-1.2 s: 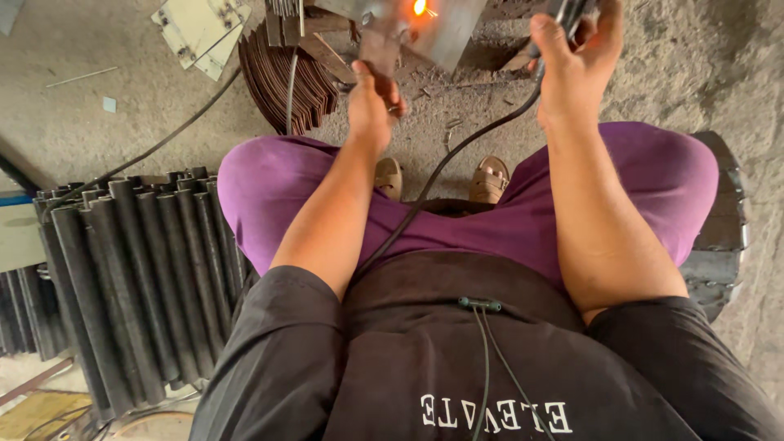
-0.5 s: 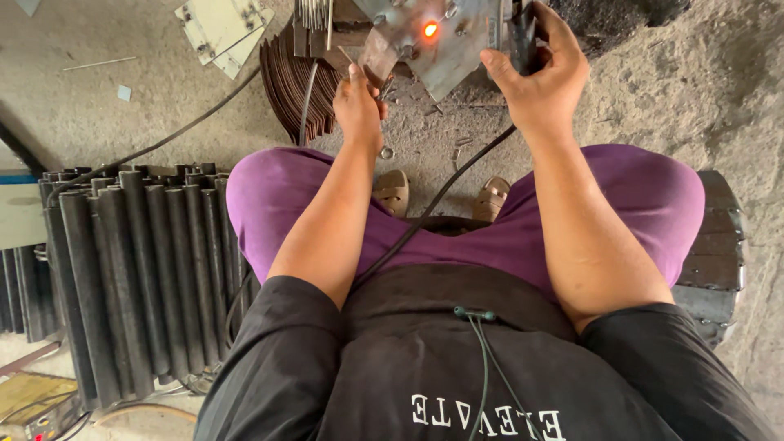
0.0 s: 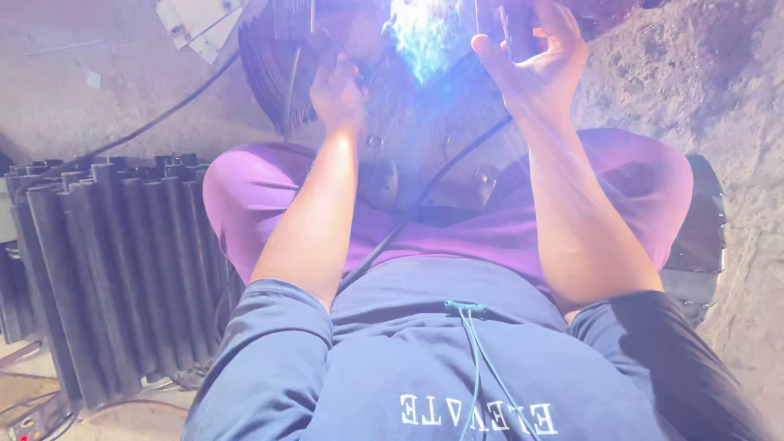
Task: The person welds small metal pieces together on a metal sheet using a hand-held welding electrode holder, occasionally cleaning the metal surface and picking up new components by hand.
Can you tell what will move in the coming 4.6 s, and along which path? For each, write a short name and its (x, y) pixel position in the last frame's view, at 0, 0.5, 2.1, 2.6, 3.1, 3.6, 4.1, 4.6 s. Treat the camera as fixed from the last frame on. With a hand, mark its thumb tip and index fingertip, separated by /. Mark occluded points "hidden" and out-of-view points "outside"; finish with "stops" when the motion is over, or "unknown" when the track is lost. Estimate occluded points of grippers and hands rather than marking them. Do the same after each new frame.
black welding electrode holder: (521, 27) (517, 30) (505, 41) (507, 44) (513, 45) (520, 47) stops
right hand: (480, 43)/outside (480, 40)/outside (478, 63)/(510, 15) (482, 65)/(508, 21) unknown

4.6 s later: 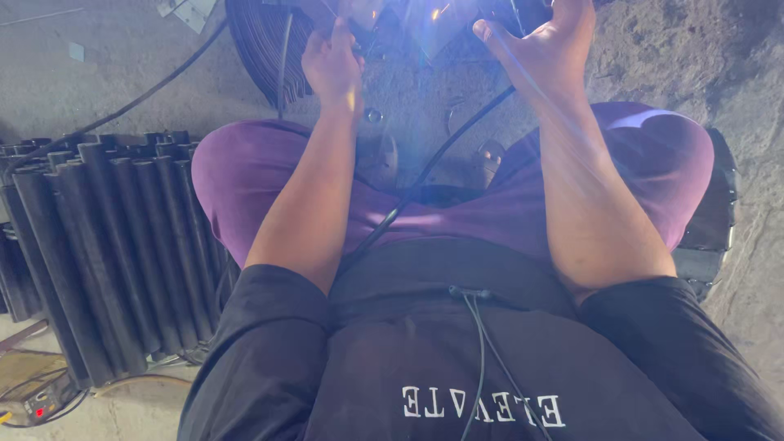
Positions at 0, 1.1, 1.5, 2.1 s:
black welding electrode holder: (530, 15) outside outside (707, 149)
metal sheet with welded bracket: (426, 10) (426, 10) (426, 10) outside
thin welding rod: (330, 10) outside outside outside
left hand: (340, 18)/(347, 32) outside outside outside
right hand: (482, 28)/outside outside (557, 11)/outside (748, 142)/(729, 132)

